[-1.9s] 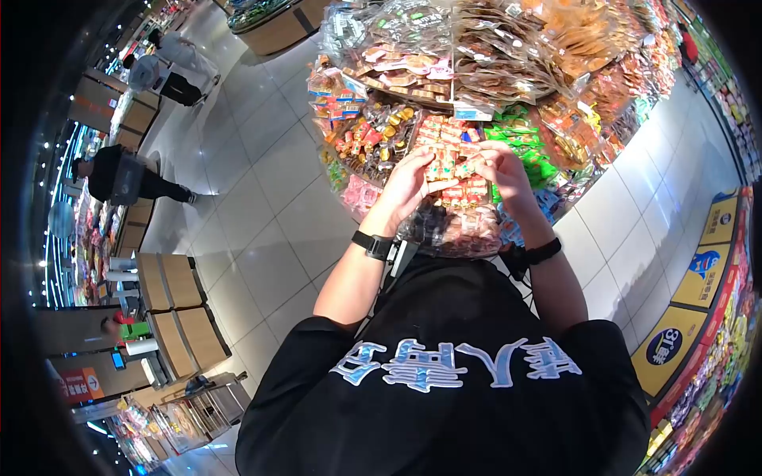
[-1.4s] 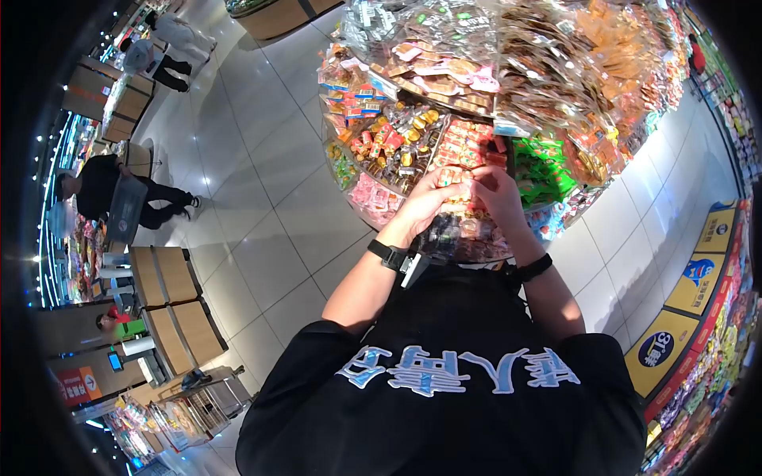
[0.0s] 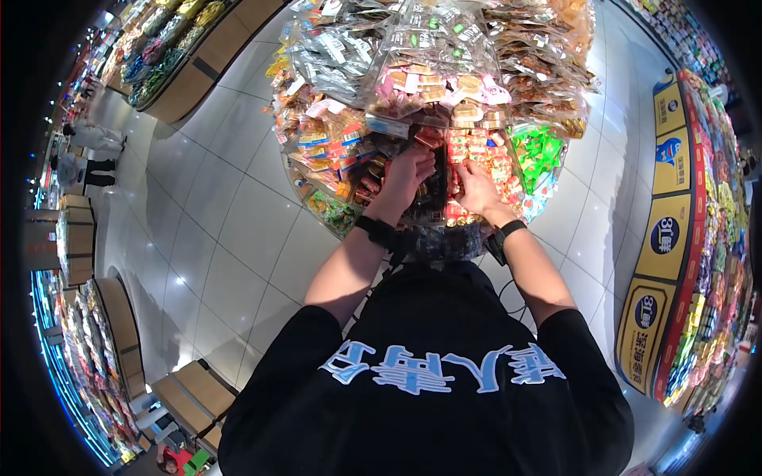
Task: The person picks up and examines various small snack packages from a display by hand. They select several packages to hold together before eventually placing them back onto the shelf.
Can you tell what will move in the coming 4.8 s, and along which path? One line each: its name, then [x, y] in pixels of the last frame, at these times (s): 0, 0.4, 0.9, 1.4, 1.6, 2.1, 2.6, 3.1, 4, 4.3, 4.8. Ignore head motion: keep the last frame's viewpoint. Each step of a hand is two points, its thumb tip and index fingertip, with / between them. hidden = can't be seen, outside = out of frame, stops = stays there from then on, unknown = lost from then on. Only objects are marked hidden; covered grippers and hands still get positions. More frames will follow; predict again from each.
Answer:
bunch of small red snack packs: hidden hidden hidden hidden hidden [509, 209] [551, 223] [560, 231] [585, 236] [570, 231] [566, 226]
handful of red and gold snack packs: hidden hidden hidden hidden hidden [538, 205] [584, 221] [597, 236] [602, 231] [609, 232] [602, 223]
left hand: [421, 153]/[426, 148] [421, 173]/[431, 170] [426, 178]/[436, 175] [429, 183]/[437, 181] [435, 186]/[445, 193] [507, 195]/[518, 194] [542, 220]/[550, 211] [565, 238]/[564, 216] [586, 244]/[586, 224] [570, 225]/[572, 208] [566, 221]/[568, 207]
right hand: [458, 195]/[458, 168] [458, 192]/[458, 167] [454, 197]/[455, 177] [454, 177]/[451, 174] [468, 176]/[466, 168] [527, 212]/[537, 196] [578, 222]/[573, 214] [596, 232]/[588, 222] [599, 231]/[593, 220] [607, 231]/[600, 220] [596, 225]/[590, 215]

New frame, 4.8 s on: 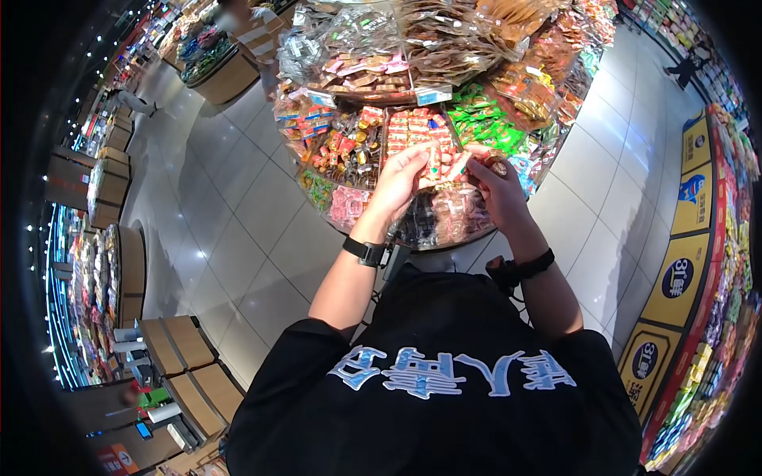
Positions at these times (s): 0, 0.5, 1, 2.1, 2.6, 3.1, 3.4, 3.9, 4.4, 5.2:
bunch of small red snack packs: [433, 162] [431, 160] [432, 150] [407, 134] [388, 122] [383, 130] [386, 132] [385, 130] [384, 141] [435, 233]
handful of red and gold snack packs: [488, 164] [479, 171] [485, 175] [455, 146] [418, 141] [430, 131] [433, 132] [422, 129] [415, 144] [475, 249]
left hand: [426, 152]/[440, 145] [429, 158]/[431, 142] [435, 156]/[431, 131] [400, 142]/[402, 122] [387, 127]/[396, 119] [380, 129]/[391, 120] [384, 133]/[396, 124] [393, 138]/[402, 127] [384, 151]/[386, 133] [438, 237]/[433, 214]
right hand: [473, 162]/[472, 156] [460, 174]/[460, 158] [466, 178]/[465, 164] [433, 147]/[435, 139] [398, 142]/[402, 133] [426, 124]/[424, 120] [433, 125]/[436, 116] [411, 124]/[415, 124] [411, 137]/[412, 135] [448, 258]/[465, 245]

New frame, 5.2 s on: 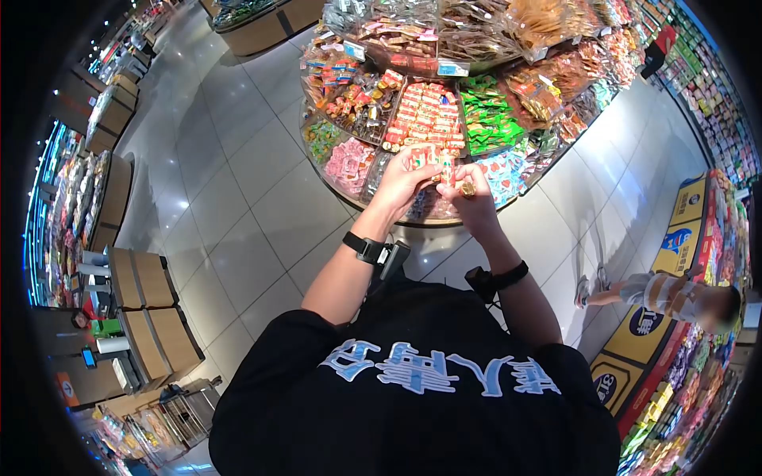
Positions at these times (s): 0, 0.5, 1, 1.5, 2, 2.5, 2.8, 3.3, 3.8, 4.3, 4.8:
bunch of small red snack packs: [433, 163] [402, 166] [361, 117] [355, 106] [385, 97] [414, 88] [412, 93] [400, 112] [378, 113] stops
handful of red and gold snack packs: [467, 186] [438, 153] [402, 114] [386, 95] [398, 76] hidden hidden hidden hidden hidden hidden
left hand: [436, 165]/[435, 147] [405, 158]/[411, 153] [361, 111]/[367, 102] [351, 100]/[356, 92] [382, 89]/[391, 84] [407, 77]/[413, 73] [410, 81]/[412, 75] [397, 96]/[401, 97] [380, 100]/[383, 98] [373, 102]/[370, 100] [370, 110]/[375, 102]
right hand: [441, 189]/[458, 181] [421, 156]/[420, 150] [415, 92]/[401, 100] [399, 84]/[386, 84] [391, 84]/[395, 66] [425, 91]/[428, 63] [428, 101]/[430, 69] [406, 115]/[407, 89] [380, 113]/[381, 93] [380, 114]/[384, 95] [380, 122]/[382, 103]

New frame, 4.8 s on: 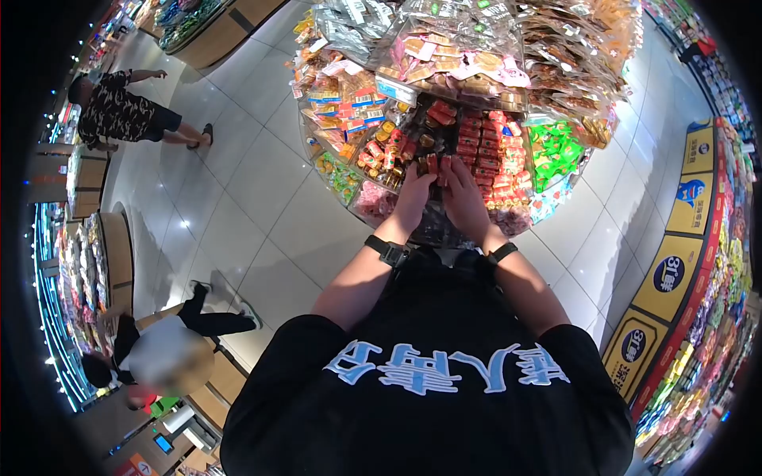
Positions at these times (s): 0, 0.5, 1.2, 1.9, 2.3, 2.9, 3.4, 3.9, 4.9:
bunch of small red snack packs: hidden hidden [509, 153] [517, 155] [511, 204] [549, 196] [584, 200] [578, 203] [539, 177]
left hand: [432, 175]/[435, 160] [424, 185]/[425, 177] [402, 199]/[410, 198] [439, 195]/[446, 193] [508, 204]/[512, 170] [531, 179]/[544, 171] [568, 199]/[575, 186] [562, 213]/[568, 181] [527, 186]/[541, 159]
right hand: [449, 191]/[448, 165] [509, 175]/[513, 147] [506, 174]/[508, 155] [516, 155]/[514, 156] [516, 183]/[512, 187] [567, 194]/[558, 196] [593, 213]/[588, 192] [578, 224]/[585, 186] [538, 200]/[554, 164]

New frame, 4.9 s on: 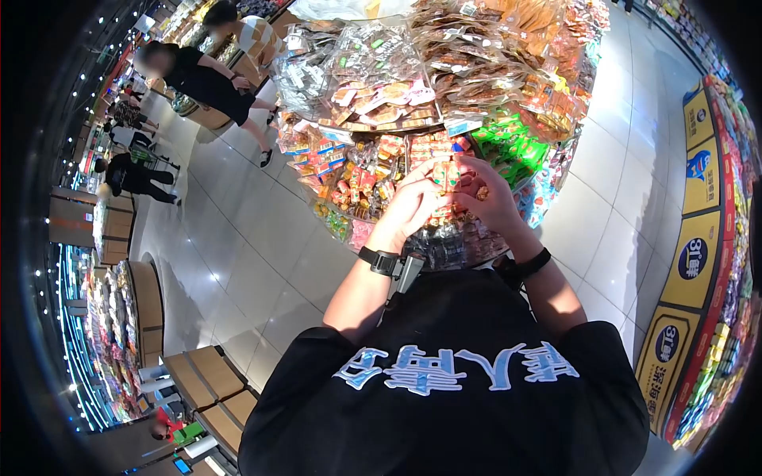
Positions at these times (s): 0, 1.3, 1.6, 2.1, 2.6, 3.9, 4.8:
bunch of small red snack packs: [450, 176] [450, 178] [454, 178] [455, 181] [427, 202] hidden hidden
left hand: [437, 186]/[450, 159] [436, 181]/[443, 163] [438, 180]/[445, 163] [440, 180]/[448, 164] [433, 201]/[434, 196] [369, 159]/[367, 152] [386, 225]/[392, 219]
right hand: [458, 198]/[460, 159] [475, 174]/[470, 161] [482, 171]/[477, 160] [474, 187]/[477, 170] [440, 213]/[441, 189] [429, 217]/[425, 198] [417, 214]/[419, 198]

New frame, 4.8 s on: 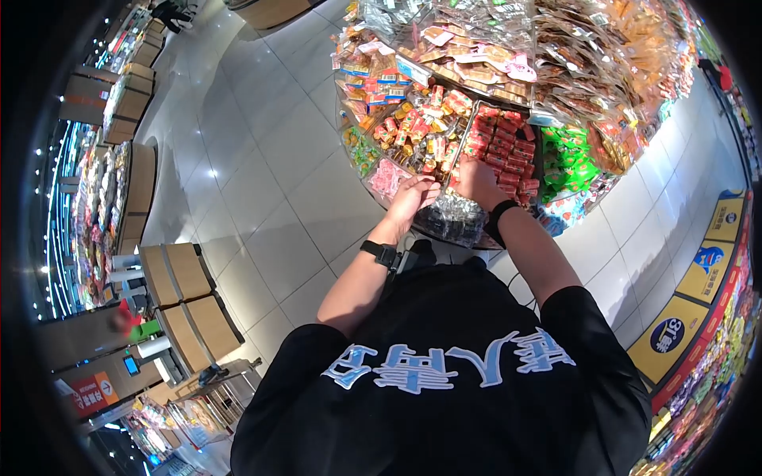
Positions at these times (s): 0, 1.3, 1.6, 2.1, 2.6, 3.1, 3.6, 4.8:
handful of red and gold snack packs: [457, 177] [546, 168] [550, 173] [543, 172] [548, 175] [544, 175] [548, 174] [551, 171]
small red snack pack: [426, 182] [501, 167] [500, 156] [495, 154] [501, 163] [508, 160] [510, 162] [515, 167]
left hand: [427, 182]/[434, 178] [495, 152]/[515, 161] [496, 143]/[523, 145] [487, 133]/[507, 148] [505, 148]/[517, 156] [511, 165]/[519, 152] [509, 173]/[518, 160] [507, 178]/[518, 162]
right hand: [459, 182]/[466, 166] [531, 173]/[539, 159] [533, 174]/[541, 160] [533, 175]/[538, 161] [542, 172]/[544, 157] [538, 179]/[539, 158] [543, 177]/[547, 155] [538, 173]/[544, 159]

